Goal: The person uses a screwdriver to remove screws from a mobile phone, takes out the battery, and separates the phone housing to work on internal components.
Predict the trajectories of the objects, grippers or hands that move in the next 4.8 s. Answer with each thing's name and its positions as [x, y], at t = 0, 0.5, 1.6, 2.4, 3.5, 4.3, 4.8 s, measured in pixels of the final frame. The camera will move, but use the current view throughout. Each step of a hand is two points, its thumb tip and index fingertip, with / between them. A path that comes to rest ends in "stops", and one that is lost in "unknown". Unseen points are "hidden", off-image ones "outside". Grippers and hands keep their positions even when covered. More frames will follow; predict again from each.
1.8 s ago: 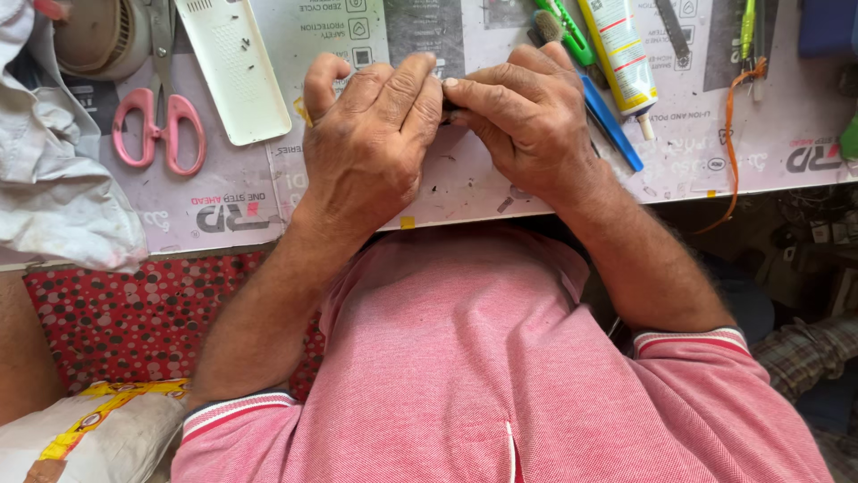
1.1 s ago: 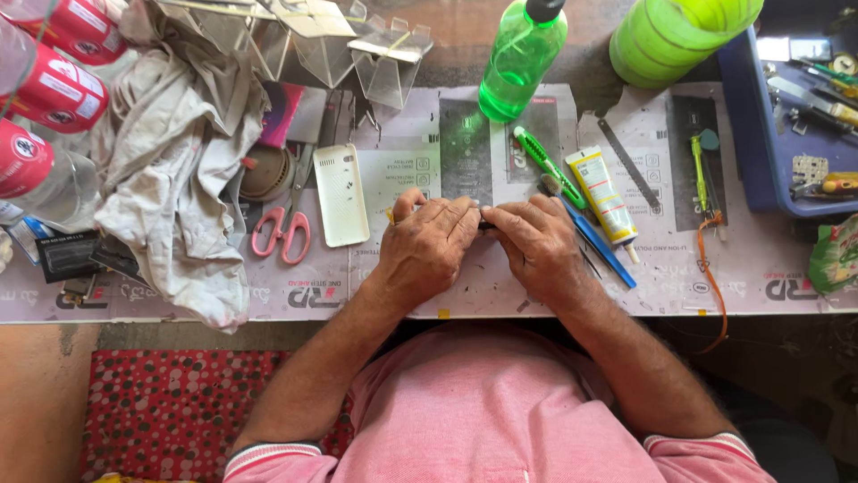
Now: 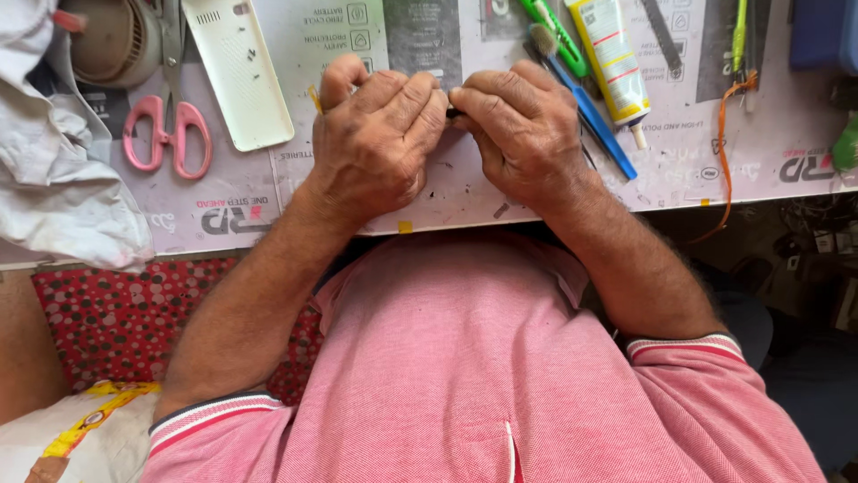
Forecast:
keypad mobile phone: [450, 113] [444, 114] [420, 115] [405, 120] [456, 108] [433, 124] [447, 125]
left hand: [427, 118]/[434, 98] [437, 122]/[435, 90] [410, 122]/[412, 108] [416, 145]/[396, 108] [456, 127]/[449, 88] [415, 131]/[410, 108] [443, 133]/[435, 109]
right hand: [454, 114]/[460, 93] [451, 118]/[458, 97] [425, 124]/[430, 103] [430, 119]/[443, 90] [451, 118]/[474, 75] [446, 145]/[462, 111] [462, 144]/[471, 112]

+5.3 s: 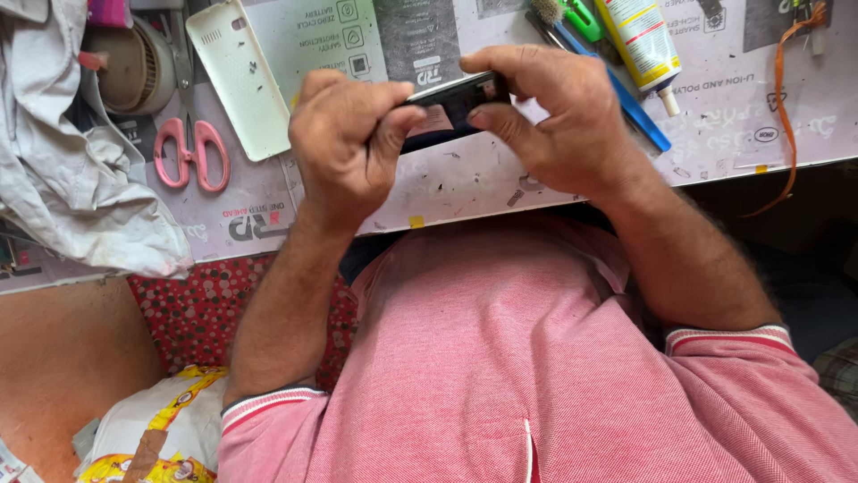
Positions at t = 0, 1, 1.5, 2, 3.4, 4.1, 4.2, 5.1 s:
keypad mobile phone: [442, 110] [447, 71] [446, 69] [444, 73] [424, 85] [412, 70] [414, 69] [396, 28]
left hand: [426, 113]/[409, 94] [398, 85]/[387, 42] [404, 88]/[388, 44] [403, 86]/[388, 44] [311, 48]/[348, 118] [359, 75]/[364, 69] [397, 77]/[367, 68] [403, 120]/[385, 88]
right hand: [468, 117]/[477, 67] [468, 58]/[483, 6] [479, 45]/[489, 10] [474, 48]/[483, 15] [525, 36]/[473, 18] [505, 45]/[481, 20] [500, 50]/[479, 24] [463, 72]/[450, 44]

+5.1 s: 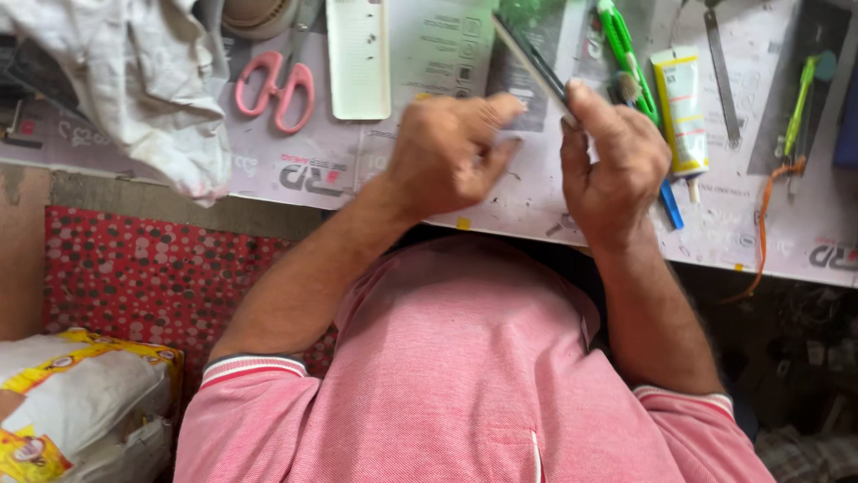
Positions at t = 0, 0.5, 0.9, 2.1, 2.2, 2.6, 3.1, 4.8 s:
keypad mobile phone: [534, 67] [544, 70] [562, 83] [554, 83] stops
lime green screwdriver: [798, 114] [798, 114] [798, 114] [798, 114] [798, 114] [798, 114] [832, 86] [733, 115]
left hand: [513, 136]/[519, 105] [531, 93]/[517, 73] [563, 109]/[531, 39] [525, 45]/[534, 37] [545, 59]/[539, 39] [539, 65]/[532, 40] [536, 65]/[527, 42] outside
right hand: [570, 117]/[578, 92] [527, 148]/[534, 124] [649, 139]/[660, 130] [725, 109]/[735, 101] [702, 132]/[709, 121] [743, 158]/[777, 134] [795, 115]/[822, 106] [744, 122]/[736, 106]

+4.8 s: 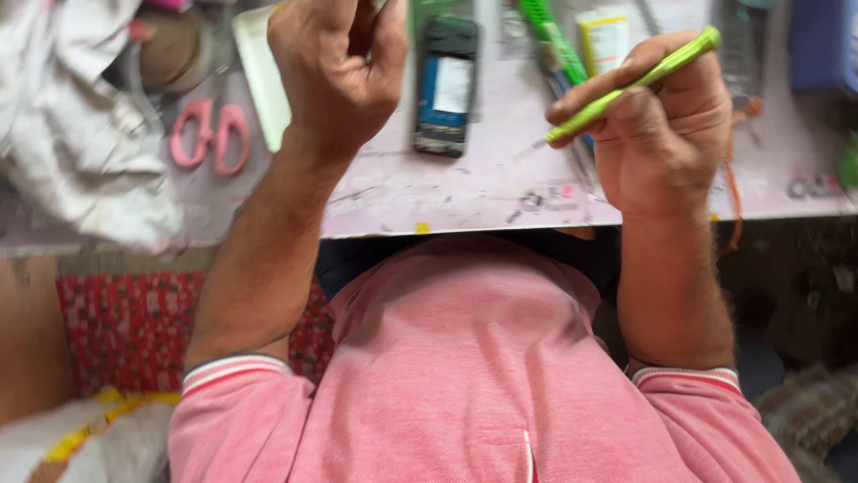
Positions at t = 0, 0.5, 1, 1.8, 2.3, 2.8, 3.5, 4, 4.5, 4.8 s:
white phone back cover: [264, 78] [264, 78] [306, 101] [384, 65] [387, 60] [378, 59] [372, 35] stops
lime green screwdriver: [627, 90] [565, 82] [572, 52] outside outside outside outside outside [502, 4] [499, 8]
left hand: [387, 5]/[377, 11] [303, 75]/[267, 74] [325, 125]/[270, 81] [395, 115]/[365, 65] [398, 113]/[369, 64] [396, 111]/[366, 60] [436, 83]/[420, 53] [429, 68]/[415, 66] [430, 76]/[408, 72] [430, 76]/[411, 74]
right hand: [643, 94]/[636, 76] [572, 77]/[577, 57] [582, 52]/[580, 30] [462, 12]/outside [431, 9]/outside outside outside outside [484, 22]/outside [481, 37]/outside

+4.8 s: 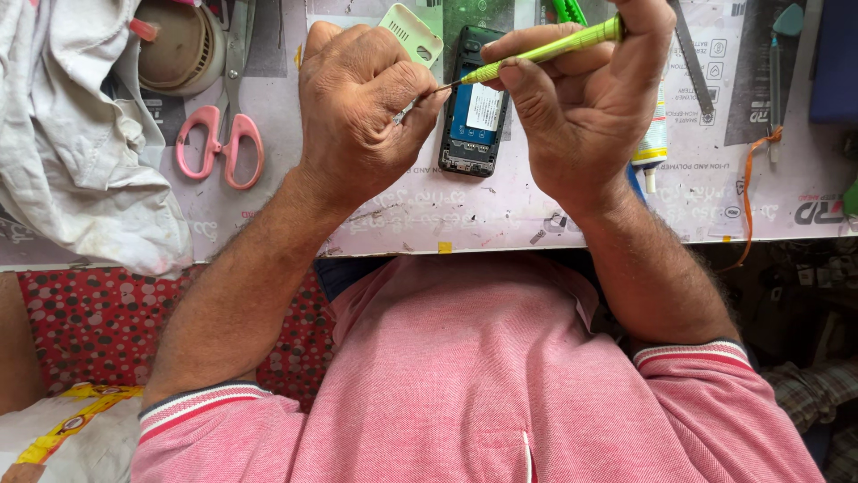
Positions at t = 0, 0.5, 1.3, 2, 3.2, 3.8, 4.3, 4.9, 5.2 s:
lime green screwdriver: [544, 52] [575, 48] [615, 13] [603, 28] [596, 22] [595, 6] [590, 15] [593, 5] [603, 7]
left hand: [448, 100]/[430, 97] [471, 121]/[440, 69] [489, 186]/[481, 113] [490, 146]/[450, 80] [485, 171]/[460, 108] [495, 164]/[471, 106] [494, 156]/[478, 107] [497, 153]/[485, 98] [499, 159]/[484, 100]
right hand: [512, 71]/outside [541, 64]/outside [583, 16]/outside [574, 36]/outside [569, 27]/outside [567, 22]/outside [557, 22]/outside [578, 0]/outside [572, 4]/outside

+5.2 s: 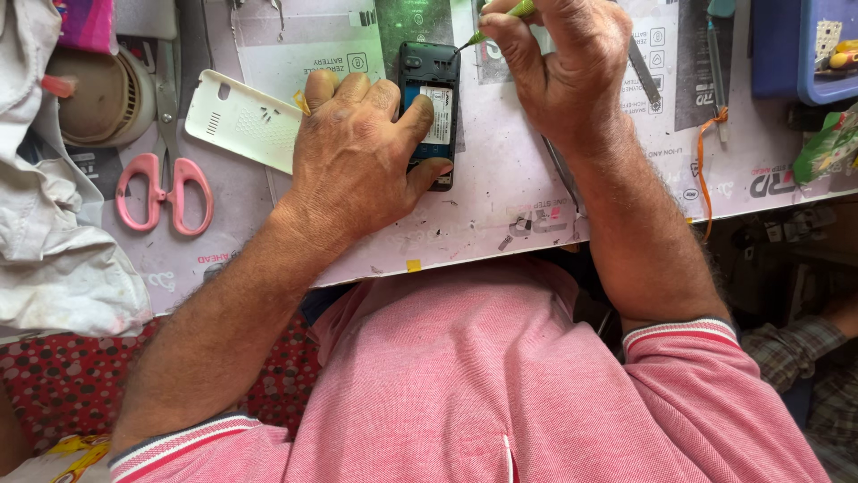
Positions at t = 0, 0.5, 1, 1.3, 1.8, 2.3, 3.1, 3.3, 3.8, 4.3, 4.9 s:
lime green screwdriver: [512, 16] [515, 16] [516, 14] [515, 14] [518, 14] [516, 12] [502, 9] [503, 8] outside stops
right hand: [484, 16]/outside [490, 22]/outside [484, 21]/outside [481, 24]/outside [488, 22]/outside [483, 21]/outside [483, 11]/outside [474, 8]/outside outside outside outside

